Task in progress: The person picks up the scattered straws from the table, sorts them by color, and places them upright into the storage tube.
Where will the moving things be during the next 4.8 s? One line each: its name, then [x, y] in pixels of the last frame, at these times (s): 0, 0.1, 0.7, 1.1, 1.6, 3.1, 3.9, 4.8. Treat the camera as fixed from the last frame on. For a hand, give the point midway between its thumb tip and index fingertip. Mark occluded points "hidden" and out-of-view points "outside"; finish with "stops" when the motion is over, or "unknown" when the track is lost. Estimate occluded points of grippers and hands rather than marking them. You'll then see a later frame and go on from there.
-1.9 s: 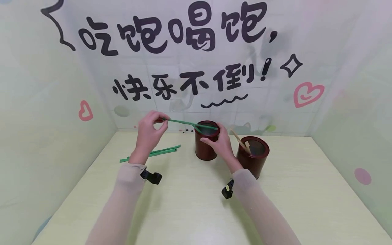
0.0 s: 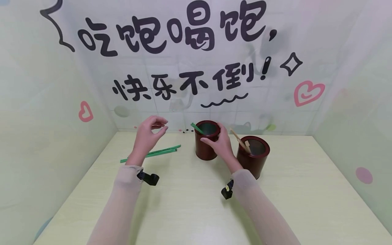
green straw: [150, 155] [150, 155] [150, 155] [150, 155] [149, 155] [148, 140] [172, 121] [198, 128]
left hand: [162, 125] [159, 126] [132, 136] [122, 148] [120, 159] [122, 146] [144, 118] [175, 122]

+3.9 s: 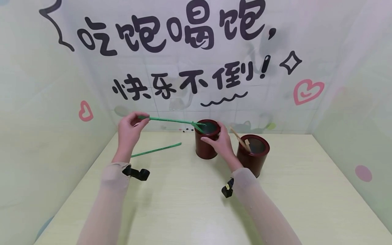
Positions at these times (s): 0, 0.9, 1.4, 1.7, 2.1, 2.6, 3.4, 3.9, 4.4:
green straw: [172, 120] [198, 127] hidden hidden hidden hidden hidden hidden hidden
green straw: [156, 150] [156, 150] [156, 150] [156, 150] [156, 150] [156, 150] [153, 148] [153, 136] [164, 119]
left hand: [144, 117] [175, 121] [162, 128] [151, 132] [141, 137] [133, 146] [129, 156] [128, 143] [136, 127]

